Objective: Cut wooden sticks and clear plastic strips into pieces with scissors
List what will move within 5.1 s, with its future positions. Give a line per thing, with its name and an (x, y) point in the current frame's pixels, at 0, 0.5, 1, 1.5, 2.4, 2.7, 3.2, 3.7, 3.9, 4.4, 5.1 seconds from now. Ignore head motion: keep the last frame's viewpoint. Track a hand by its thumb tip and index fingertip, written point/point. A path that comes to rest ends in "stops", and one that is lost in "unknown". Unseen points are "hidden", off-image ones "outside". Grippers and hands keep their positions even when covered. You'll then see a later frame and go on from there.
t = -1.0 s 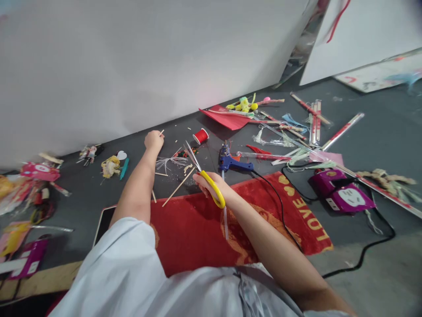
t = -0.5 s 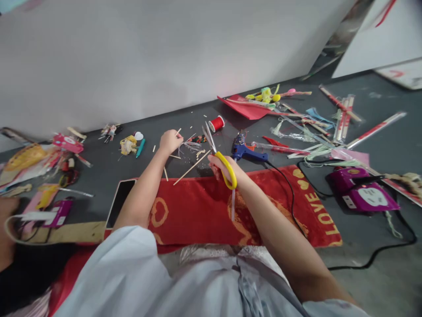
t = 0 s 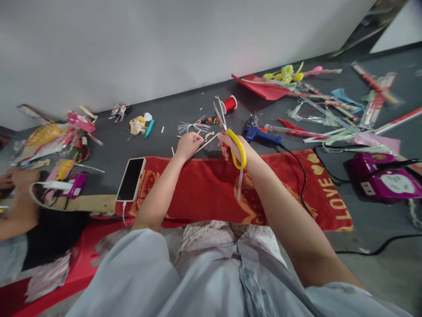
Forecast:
short wooden stick piece: (198, 134) (206, 136) stops
right hand: (215, 133)/(220, 145) (215, 132)/(221, 144) (222, 129)/(225, 141) (224, 129)/(226, 140) (221, 131)/(224, 142) stops

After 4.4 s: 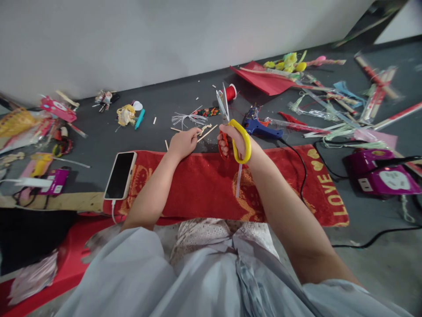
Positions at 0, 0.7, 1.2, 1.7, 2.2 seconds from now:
left hand: (194, 137)/(200, 133) (194, 138)/(200, 137) (194, 137)/(199, 132) (190, 136)/(193, 128) (190, 136)/(196, 129)

